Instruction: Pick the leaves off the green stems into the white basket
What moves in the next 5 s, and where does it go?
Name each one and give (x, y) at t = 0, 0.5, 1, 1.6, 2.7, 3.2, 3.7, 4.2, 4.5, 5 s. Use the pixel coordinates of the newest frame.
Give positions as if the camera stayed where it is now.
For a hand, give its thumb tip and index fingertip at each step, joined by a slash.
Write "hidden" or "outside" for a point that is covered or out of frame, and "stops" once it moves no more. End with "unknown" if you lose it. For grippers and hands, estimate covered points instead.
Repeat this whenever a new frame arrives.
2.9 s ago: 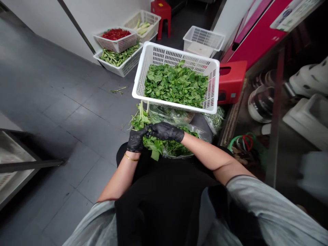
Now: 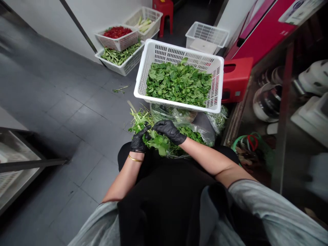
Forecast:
bunch of leafy green stems: (147, 131) (139, 129) (134, 133) (142, 135) (132, 133) (146, 133) (147, 135) (149, 131) (148, 132) (144, 132)
left hand: (149, 126)/(147, 125) (140, 123)/(140, 124) (137, 127)/(134, 127) (144, 129)/(140, 125) (134, 127)/(133, 127) (147, 130)/(146, 131) unknown
right hand: (152, 127)/(155, 129) (166, 99)/(169, 99) (150, 111)/(152, 108) (145, 122)/(147, 121) (162, 105)/(166, 109) (163, 110)/(164, 110) (162, 121)/(163, 118) (155, 124)/(156, 126) (154, 129)/(158, 132) (167, 122)/(171, 124)

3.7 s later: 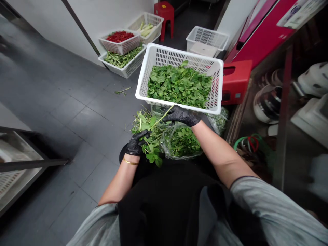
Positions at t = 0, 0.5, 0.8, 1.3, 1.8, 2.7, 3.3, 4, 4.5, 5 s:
bunch of leafy green stems: (148, 135) (149, 131) (149, 132) (145, 133) (153, 140) (155, 136) (155, 134) (159, 128) (159, 129) (157, 130)
right hand: (162, 121)/(163, 118) (155, 124)/(156, 127) (155, 129)/(159, 132) (168, 123)/(171, 125) (164, 129)/(164, 128) (184, 81)/(187, 76) (166, 93)/(165, 94) (153, 114)/(150, 114) (163, 106)/(163, 106) (161, 97)/(159, 101)

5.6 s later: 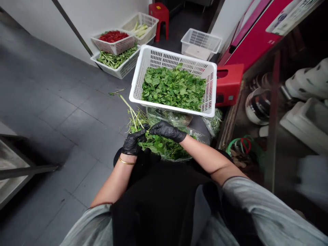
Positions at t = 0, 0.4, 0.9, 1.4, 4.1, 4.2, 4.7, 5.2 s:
bunch of leafy green stems: (145, 135) (145, 139) (137, 141) (147, 141) (138, 142) (139, 145) (141, 146) (150, 139)
left hand: (147, 131)/(146, 129) (143, 132)/(144, 131) (136, 131)/(138, 132) (147, 133)/(147, 131) unknown
right hand: (146, 137)/(147, 136) (152, 129)/(152, 132) (153, 110)/(156, 112) (154, 120)/(155, 120) (148, 123)/(150, 123) (149, 126)/(149, 125) (161, 126)/(161, 124) (154, 125)/(154, 125)

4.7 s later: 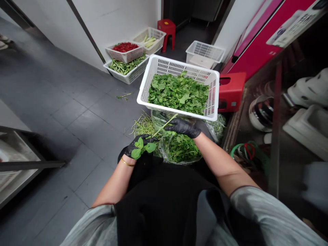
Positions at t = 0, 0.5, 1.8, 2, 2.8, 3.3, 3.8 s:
bunch of leafy green stems: (147, 143) (155, 137) (156, 142) (146, 149) (149, 135) hidden hidden
left hand: (152, 142)/(152, 137) (157, 139)/(153, 130) (158, 146)/(157, 144) (152, 141)/(153, 140) (154, 128)/(157, 129) (142, 125)/(148, 128) (146, 125)/(149, 128)
right hand: (165, 125)/(165, 124) (159, 123)/(159, 124) (163, 135)/(163, 134) (170, 121)/(169, 122) (156, 131)/(155, 132) (179, 81)/(182, 77) (181, 145)/(183, 143)

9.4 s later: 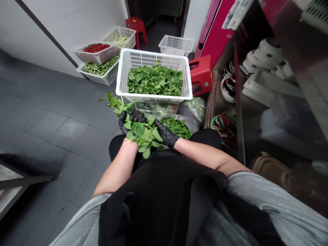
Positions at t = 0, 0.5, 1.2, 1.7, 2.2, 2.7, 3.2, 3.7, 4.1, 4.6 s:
bunch of leafy green stems: (136, 126) (127, 130) (143, 134) (136, 136) (129, 130) (128, 125) (131, 126) (128, 125) (133, 125) (125, 117)
left hand: (120, 106)/(132, 112) (111, 112)/(123, 120) (151, 141)/(151, 143) (143, 138)/(143, 136) (139, 123)/(139, 119) (144, 123)/(137, 117) (149, 125)/(141, 118) (143, 122)/(135, 117) (140, 119)/(134, 117) (133, 111)/(128, 110)
right hand: (152, 122)/(142, 130) (166, 114)/(162, 116) (148, 103)/(139, 116) (172, 79)/(162, 93) (134, 110)/(134, 113) (134, 121)/(144, 124) (137, 120)/(144, 124) (148, 131)/(146, 134) (151, 129)/(157, 133) (143, 124)/(147, 126)

